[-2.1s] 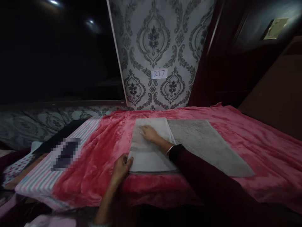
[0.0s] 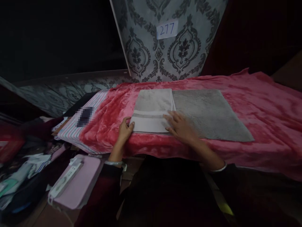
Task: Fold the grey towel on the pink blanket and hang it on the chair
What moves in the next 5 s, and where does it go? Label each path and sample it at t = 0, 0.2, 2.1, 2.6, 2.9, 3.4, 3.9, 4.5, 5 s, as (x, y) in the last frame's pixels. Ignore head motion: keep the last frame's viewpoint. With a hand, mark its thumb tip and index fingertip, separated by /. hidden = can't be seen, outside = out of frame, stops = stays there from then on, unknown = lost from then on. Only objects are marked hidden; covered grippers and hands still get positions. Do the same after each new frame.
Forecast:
grey towel: (182, 113) (182, 113) (159, 109) (161, 111) (161, 111) (157, 108) (160, 111) stops
left hand: (133, 123)/(131, 118) (132, 123)/(129, 118) (156, 97)/(155, 99) (152, 106)/(150, 100) (152, 109)/(152, 103) (159, 107)/(161, 100) (161, 97)/(161, 92) (162, 98)/(156, 92) (162, 110)/(162, 101)
right hand: (167, 127)/(164, 119) (165, 136)/(161, 127) (155, 109)/(152, 105) (179, 110)/(181, 104) (178, 111)/(181, 102) (160, 118)/(162, 108) (167, 93)/(164, 87) (164, 97)/(165, 92) (165, 105)/(167, 98)

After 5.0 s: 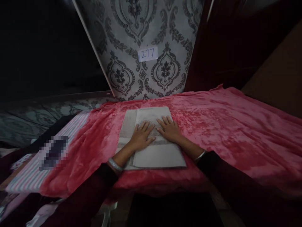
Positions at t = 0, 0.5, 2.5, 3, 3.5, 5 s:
grey towel: (151, 136) (150, 133) (156, 150) (157, 144) (153, 143) (153, 135)
left hand: (153, 134)/(152, 122) (143, 147)/(146, 136) (127, 135)/(124, 134) unknown
right hand: (156, 127)/(156, 118) (173, 140)/(173, 129) (186, 135)/(187, 134) (191, 131)/(189, 125) (180, 143)/(180, 139) (185, 155)/(186, 150)

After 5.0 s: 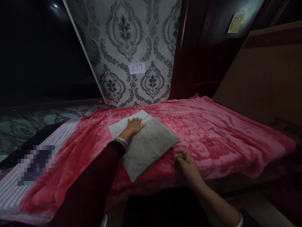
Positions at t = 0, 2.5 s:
grey towel: (144, 140) (151, 139)
left hand: (146, 124)/(143, 119) (131, 130)/(130, 130)
right hand: (171, 152)/(172, 149) (165, 122)/(167, 123)

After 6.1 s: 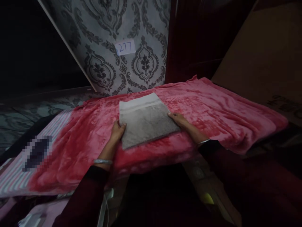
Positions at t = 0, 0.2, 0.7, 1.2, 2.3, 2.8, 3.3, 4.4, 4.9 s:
grey towel: (145, 120) (146, 119) (146, 119) (147, 119) (145, 120) (147, 123) stops
right hand: (167, 114)/(168, 118) (168, 117)/(170, 120) (172, 119)/(172, 121) (173, 124)/(172, 115) (163, 129)/(167, 127) (162, 133)/(167, 131) (159, 135)/(165, 130) (161, 134)/(163, 130) (162, 139)/(163, 134)

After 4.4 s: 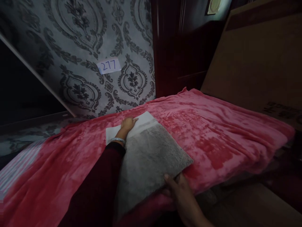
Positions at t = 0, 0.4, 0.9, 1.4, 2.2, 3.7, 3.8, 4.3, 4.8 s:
left hand: (136, 119)/(133, 121) (134, 120)/(132, 120) (132, 120)/(131, 121) (134, 121)/(131, 120) (134, 120)/(131, 118) (141, 185)/(145, 176) (140, 185)/(145, 176) (134, 205)/(140, 185) (152, 191)/(147, 170)
right hand: (164, 173)/(165, 160) (166, 183)/(166, 169) (168, 183)/(167, 172) (163, 178)/(164, 172) (165, 180)/(166, 173) (183, 153)/(184, 152) (180, 155)/(182, 151) (186, 166)/(184, 161) (153, 170)/(147, 155)

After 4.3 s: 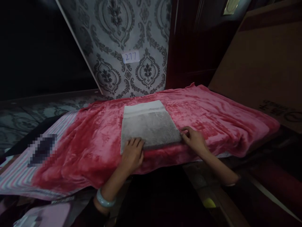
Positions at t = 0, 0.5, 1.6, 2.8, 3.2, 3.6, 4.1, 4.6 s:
grey towel: (148, 124) (147, 125) (147, 129) (148, 132) (148, 133) (147, 131) (147, 132) (147, 129)
left hand: (141, 149)/(145, 140) (153, 146)/(151, 135) (138, 114)/(134, 111) (131, 111)/(129, 109) (126, 111)/(125, 113) (125, 109)/(124, 106) (135, 110)/(132, 108) (131, 112)/(127, 110)
right hand: (179, 134)/(179, 132) (155, 135)/(152, 126) (149, 112)/(150, 108) (154, 107)/(155, 105) (158, 105)/(159, 105) (156, 102)/(156, 99) (150, 108)/(151, 105) (156, 108)/(157, 106)

